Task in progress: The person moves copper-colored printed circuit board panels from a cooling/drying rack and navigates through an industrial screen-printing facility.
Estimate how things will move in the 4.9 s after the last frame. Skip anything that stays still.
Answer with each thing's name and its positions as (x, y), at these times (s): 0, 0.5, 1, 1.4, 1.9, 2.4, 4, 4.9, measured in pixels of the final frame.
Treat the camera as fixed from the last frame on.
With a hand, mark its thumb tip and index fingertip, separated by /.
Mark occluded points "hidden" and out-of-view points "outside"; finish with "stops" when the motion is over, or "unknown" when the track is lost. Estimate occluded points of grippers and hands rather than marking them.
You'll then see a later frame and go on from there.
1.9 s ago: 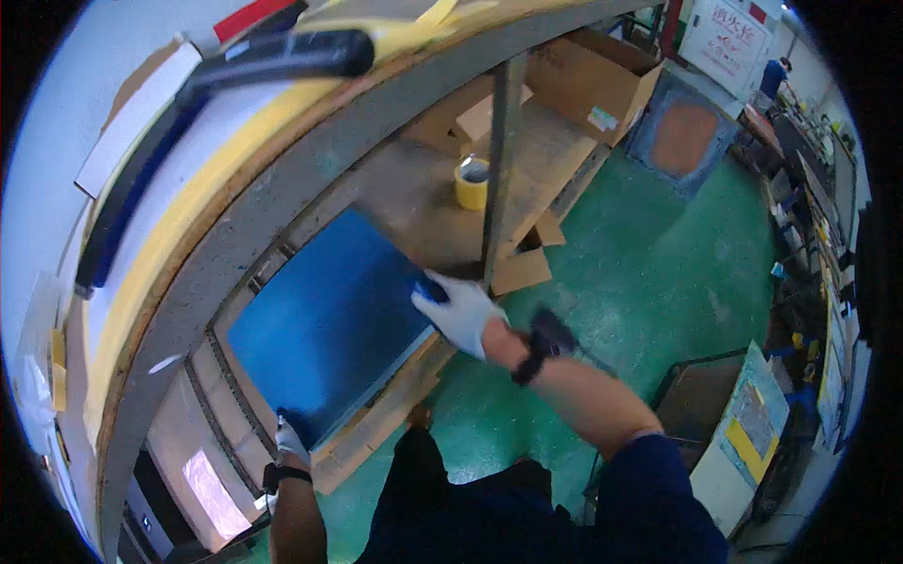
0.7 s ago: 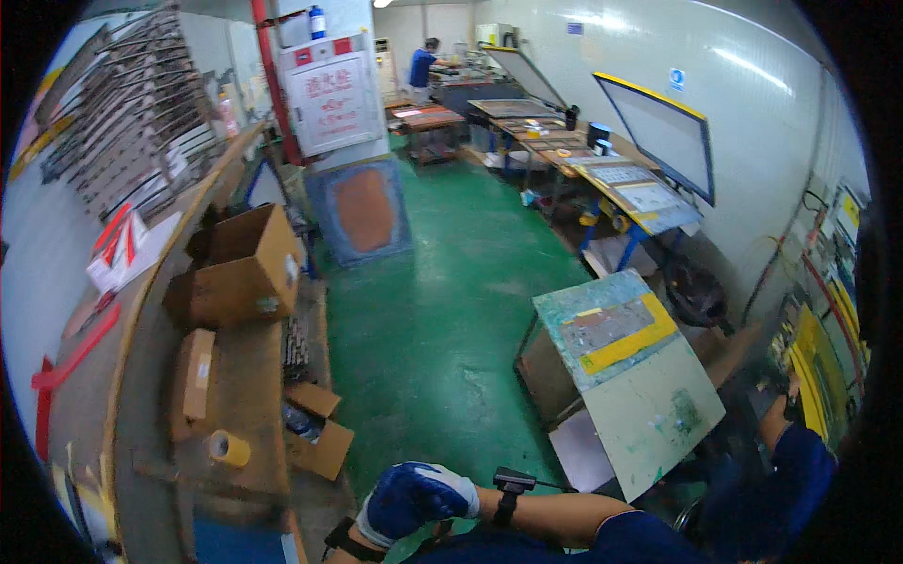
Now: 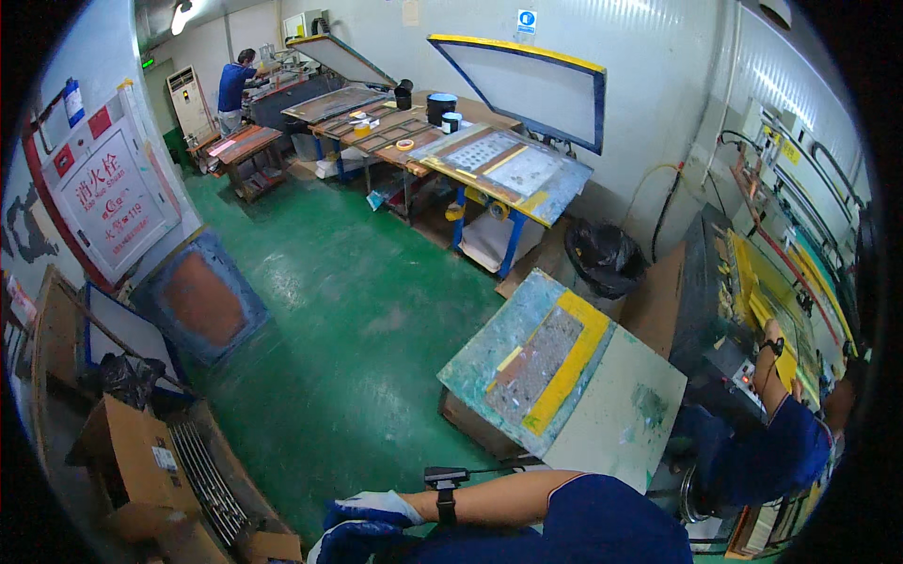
left hand: (383, 533)/(387, 524) (266, 380)/(278, 376) (256, 287)/(269, 288) (242, 239)/(249, 238) (269, 179)/(276, 185) (299, 171)/(305, 173) (258, 147)/(262, 151) (207, 159)/(209, 160)
right hand: (352, 529)/(333, 524) (386, 389)/(387, 401) (406, 382)/(415, 389) (349, 244)/(349, 250) (385, 285)/(384, 293) (355, 255)/(356, 271) (323, 178)/(321, 183) (265, 161)/(270, 166)

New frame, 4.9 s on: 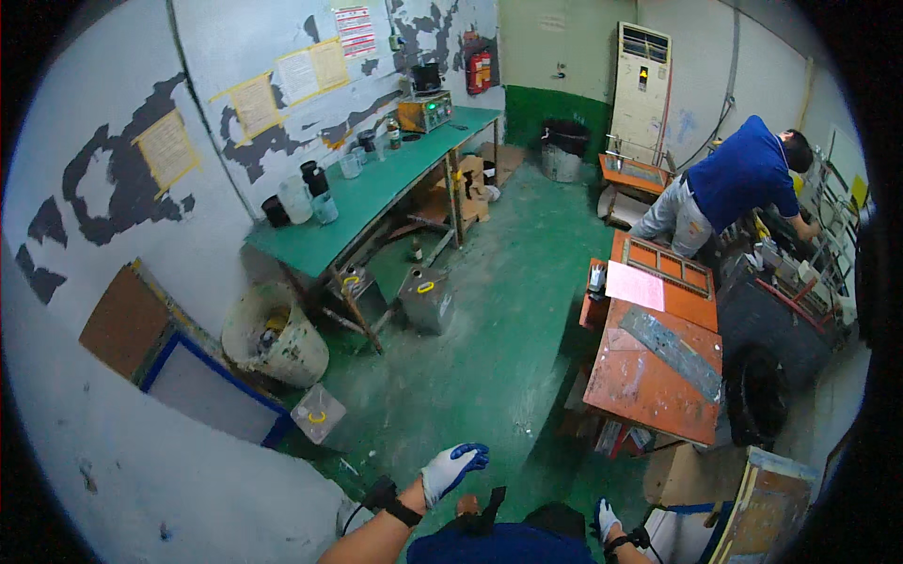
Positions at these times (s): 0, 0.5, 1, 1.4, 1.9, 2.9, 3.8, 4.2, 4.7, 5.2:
left hand: (473, 454)/(484, 450) (478, 366)/(490, 368) (506, 312)/(511, 322) (488, 258)/(495, 270) (546, 286)/(549, 298) (629, 321)/(632, 331) (613, 346)/(617, 358) (567, 384)/(570, 395) (610, 391)/(608, 402) (623, 360)/(617, 370)
right hand: (600, 502)/(596, 506) (584, 446)/(581, 445) (599, 406)/(595, 403) (574, 388)/(588, 401) (533, 466)/(532, 481) (530, 457)/(534, 471) (504, 480)/(508, 487) (457, 513)/(455, 510) (469, 502)/(469, 503) (509, 493)/(510, 495)

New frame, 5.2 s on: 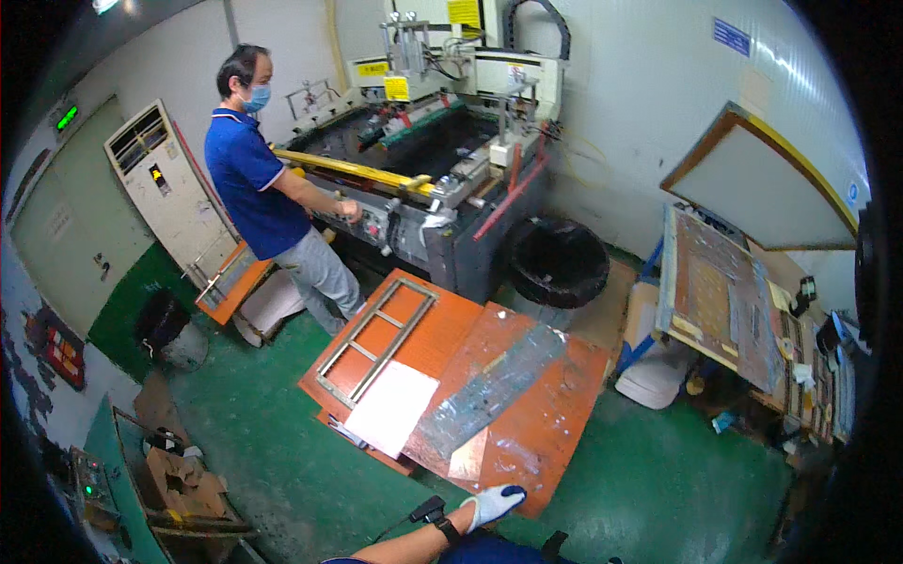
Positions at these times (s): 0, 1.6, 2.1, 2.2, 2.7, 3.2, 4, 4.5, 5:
left hand: (523, 497)/(523, 496) (564, 538)/(559, 530) (609, 542)/(599, 537) (621, 541)/(612, 535) (580, 507)/(575, 504) (576, 496)/(570, 493) (588, 498)/(579, 496) (585, 499)/(578, 498) (579, 496)/(570, 496)
right hand: (605, 563)/(604, 558) (650, 536)/(650, 534) (795, 501)/(798, 494) (731, 541)/(728, 540) (665, 535)/(659, 537) (661, 520)/(652, 526) (656, 539)/(646, 547) unknown

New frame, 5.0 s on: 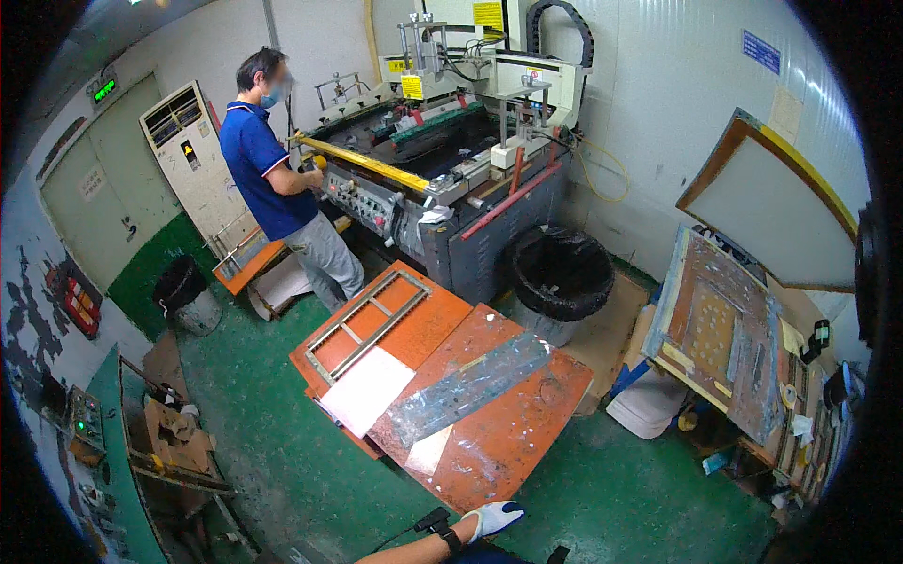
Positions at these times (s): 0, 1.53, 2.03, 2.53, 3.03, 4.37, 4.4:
left hand: (523, 513)/(517, 512) (527, 513)/(522, 509) (528, 511)/(524, 509) (530, 508)/(523, 511) (530, 515)/(525, 513) (570, 561)/(562, 557) (573, 563)/(565, 559)

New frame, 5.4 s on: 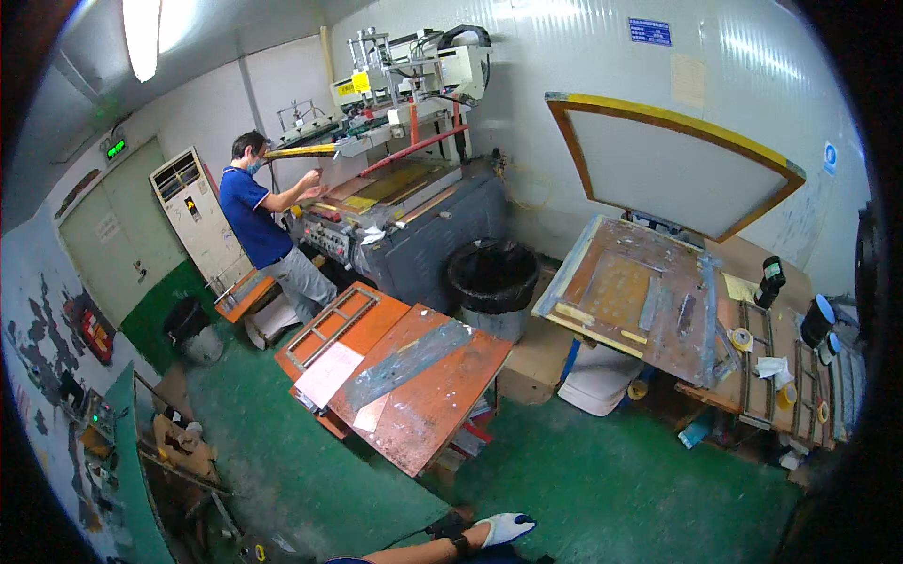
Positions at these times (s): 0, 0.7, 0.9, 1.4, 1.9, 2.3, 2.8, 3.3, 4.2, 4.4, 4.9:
left hand: (534, 524)/(530, 522) (580, 509)/(574, 510) (609, 491)/(600, 491) (653, 471)/(643, 474) (690, 537)/(683, 534) (731, 543)/(729, 539) unknown

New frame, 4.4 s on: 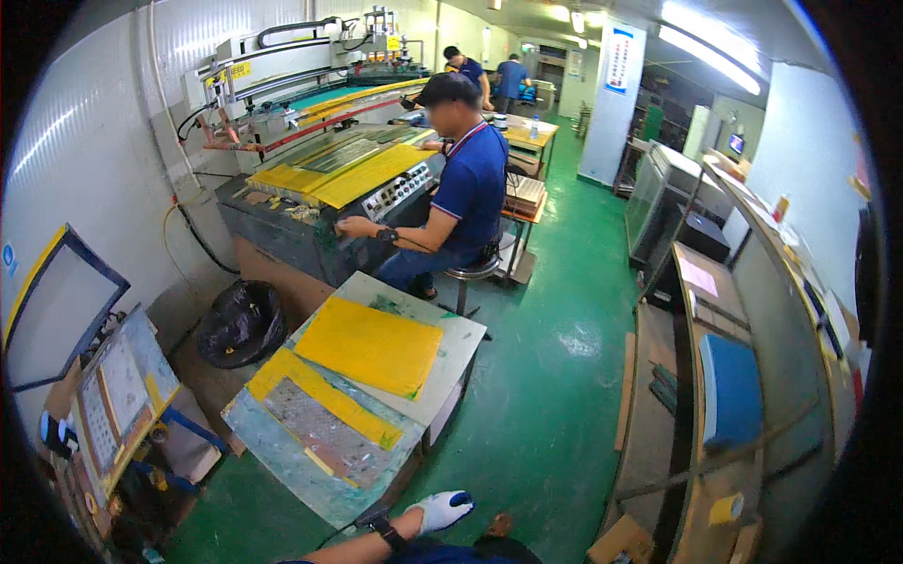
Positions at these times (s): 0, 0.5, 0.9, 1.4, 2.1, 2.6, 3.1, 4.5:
left hand: (473, 506)/(469, 499) (520, 402)/(520, 404) (565, 267)/(562, 272) (587, 239)/(584, 244) (587, 172)/(584, 176) (589, 160)/(587, 164) (588, 145)/(586, 148) (662, 143)/(664, 147)
right hand: outside (614, 416)/(612, 418) (624, 378)/(621, 381) (633, 291)/(632, 296) (634, 255)/(632, 258) (619, 212)/(618, 215) (620, 199)/(620, 203) (653, 133)/(656, 137)

